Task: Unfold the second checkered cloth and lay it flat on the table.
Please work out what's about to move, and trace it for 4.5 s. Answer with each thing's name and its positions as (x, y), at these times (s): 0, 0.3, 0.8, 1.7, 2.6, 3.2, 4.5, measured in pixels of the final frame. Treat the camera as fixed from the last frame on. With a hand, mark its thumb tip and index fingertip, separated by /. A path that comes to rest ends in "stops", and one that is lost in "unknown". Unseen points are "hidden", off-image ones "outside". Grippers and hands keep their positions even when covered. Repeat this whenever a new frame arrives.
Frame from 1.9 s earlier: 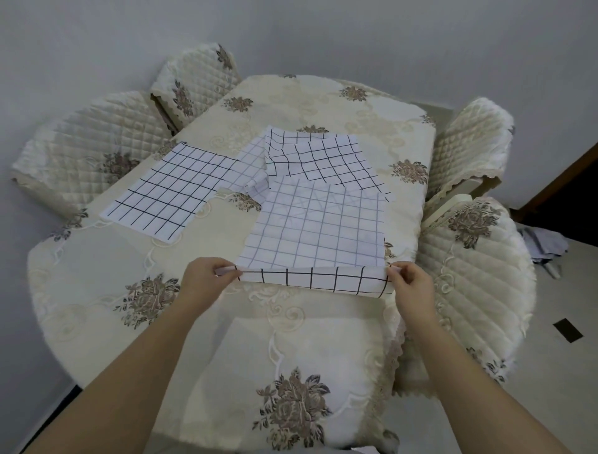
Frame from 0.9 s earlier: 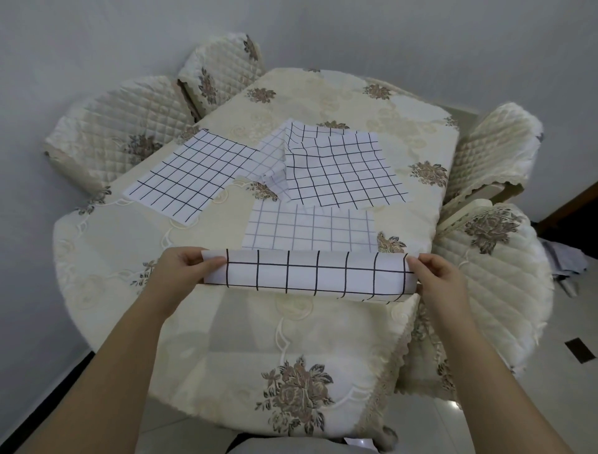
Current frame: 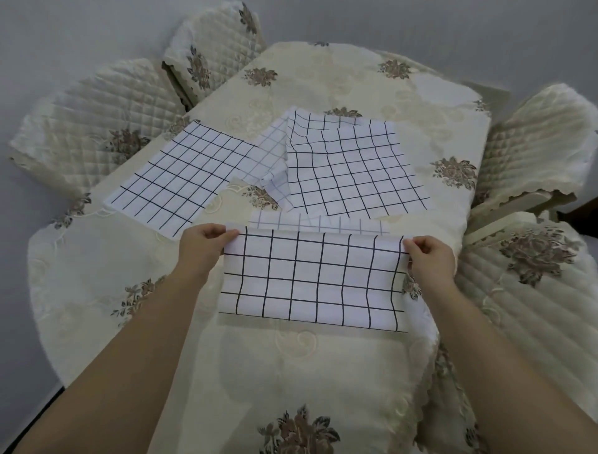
white checkered cloth: (316, 274) (316, 267) (317, 266) (313, 263) (314, 261) (314, 265) (316, 267)
left hand: (237, 232)/(231, 233) (245, 224)/(241, 224) (251, 212)/(248, 214) (307, 248)/(302, 236) (302, 300)/(300, 281) (275, 304)/(273, 274) (240, 239)/(239, 240)
right hand: (406, 238)/(404, 245) (396, 229)/(396, 235) (387, 220)/(388, 226) (316, 242)/(322, 223) (305, 298)/(309, 276) (339, 305)/(346, 278) (411, 265)/(410, 264)

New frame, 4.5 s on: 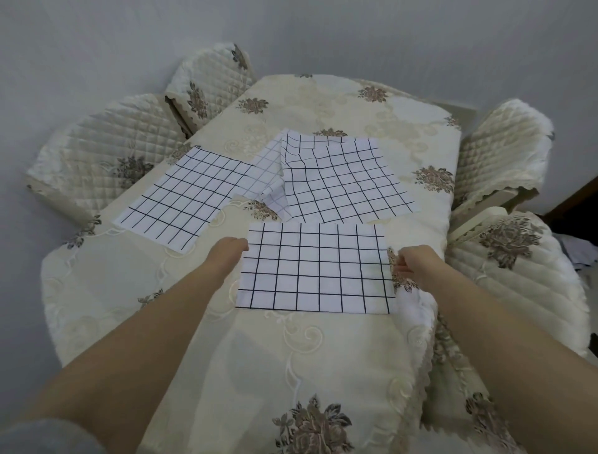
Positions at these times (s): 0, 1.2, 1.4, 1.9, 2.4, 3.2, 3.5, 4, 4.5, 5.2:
white checkered cloth: (318, 267) (327, 272) (327, 274) (325, 268) (332, 275) (356, 307) (369, 306) (381, 267) (381, 248) (368, 257)
left hand: (247, 245)/(245, 247) (252, 263)/(255, 263) (260, 261)/(260, 263) (256, 260)/(254, 261) (264, 297)/(262, 297) (295, 370)/(294, 372) (308, 365)/(307, 368) (344, 322)/(341, 324) (346, 292)/(333, 288) (342, 308)/(339, 310)
right hand: (402, 259)/(401, 258) (380, 268)/(392, 268) (382, 262)/(395, 262) (390, 257)/(399, 254) (388, 243)/(390, 244) (389, 251)/(390, 249) (402, 247)/(399, 241) (397, 213)/(396, 211) (390, 188)/(376, 184) (380, 207)/(378, 204)

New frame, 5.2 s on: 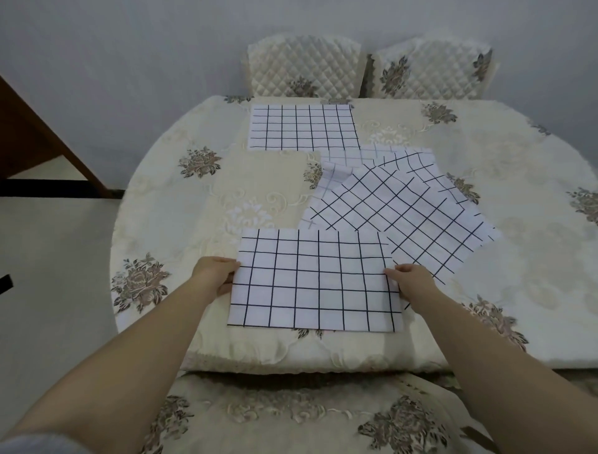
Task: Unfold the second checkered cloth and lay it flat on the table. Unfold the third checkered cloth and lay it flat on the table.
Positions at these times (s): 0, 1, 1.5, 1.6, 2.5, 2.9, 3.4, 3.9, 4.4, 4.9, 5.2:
white checkered cloth: (315, 279) (307, 286) (304, 290) stops
left hand: (241, 266)/(240, 265) (228, 287)/(226, 284) (212, 266)/(217, 273) (229, 258)/(237, 265) (264, 280)/(258, 259) (279, 285)/(275, 259) (284, 322)/(273, 290) (251, 327)/(241, 293) (240, 302)/(227, 284) (359, 283)/(364, 287) (520, 345)/(524, 355)
right hand: (384, 269)/(391, 269) (387, 294)/(390, 291) (389, 274)/(391, 272) (368, 267)/(368, 261) (333, 278)/(335, 255) (320, 290)/(325, 263) (315, 325)/(319, 290) (367, 335)/(369, 298) (356, 313)/(371, 286) (469, 316)/(467, 309) outside

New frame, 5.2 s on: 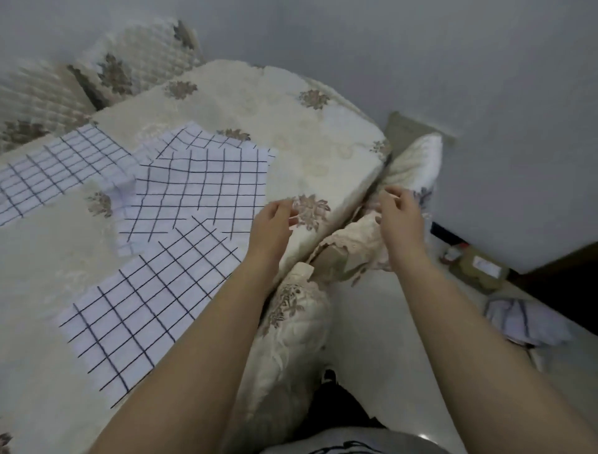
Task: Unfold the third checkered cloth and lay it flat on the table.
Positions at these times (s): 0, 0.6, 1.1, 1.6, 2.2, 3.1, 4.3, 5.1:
white checkered cloth: (201, 187) (201, 187) (201, 187) (201, 187) (201, 187) (210, 188) (270, 149) (302, 146)
left hand: (289, 202)/(297, 206) (481, 192)/(490, 198) (490, 148)/(493, 151) (374, 110)/(375, 110) (283, 128)/(283, 128) (277, 193)/(249, 198) (322, 177)/(295, 170) (344, 185)/(321, 173)
right hand: (383, 192)/(382, 188) (574, 232)/(563, 232) (571, 184)/(561, 184) (442, 104)/(438, 105) (334, 106)/(329, 108) (274, 189)/(252, 179) (320, 170)/(304, 156) (347, 171)/(330, 158)

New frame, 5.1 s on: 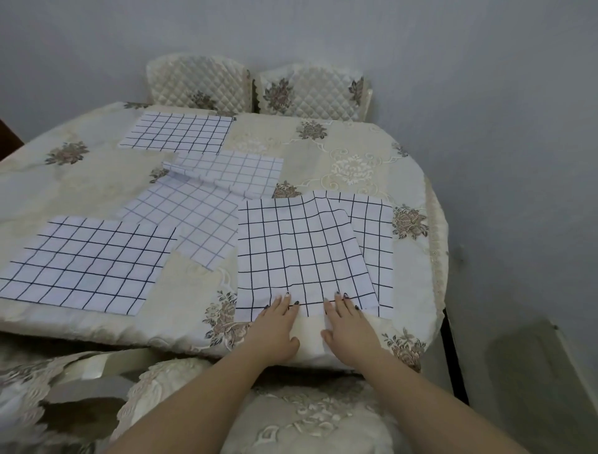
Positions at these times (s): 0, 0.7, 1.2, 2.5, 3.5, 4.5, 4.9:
white checkered cloth: (310, 255) (312, 256) (312, 253) (340, 210) (312, 169) (308, 199) (312, 212)
left hand: (296, 334)/(297, 297) (213, 291)/(219, 289) (233, 282)/(255, 288) (254, 181)/(239, 187) (180, 80)/(177, 68) (207, 80)/(205, 76) (222, 116)/(220, 117)
right hand: (322, 324)/(326, 293) (259, 295)/(258, 281) (248, 309)/(251, 290) (391, 148)/(394, 145) (448, 85)/(449, 78) (425, 86)/(424, 88) (412, 116)/(412, 118)

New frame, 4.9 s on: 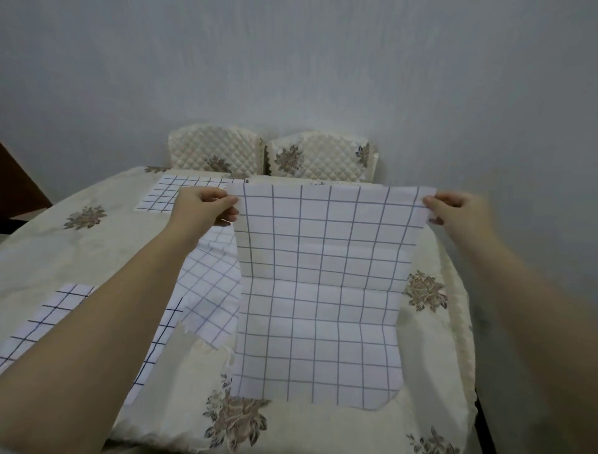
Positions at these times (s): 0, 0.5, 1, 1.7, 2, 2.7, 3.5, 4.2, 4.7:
white checkered cloth: (323, 290) (317, 308) (323, 326) (318, 336) stops
left hand: (235, 200)/(233, 201) (241, 256)/(239, 254) (236, 305)/(244, 300) (239, 326)/(241, 316) (287, 314)/(283, 293) (307, 308)/(300, 285) (313, 350)/(313, 325) (258, 334)/(249, 318) (237, 340)/(237, 339)
right hand: (423, 199)/(423, 199) (426, 240)/(409, 257) (400, 326)/(399, 324) (396, 346)/(400, 346) (350, 319)/(354, 304) (328, 313)/(335, 291) (311, 353)/(314, 330) (370, 338)/(381, 332) (392, 353)/(396, 358)

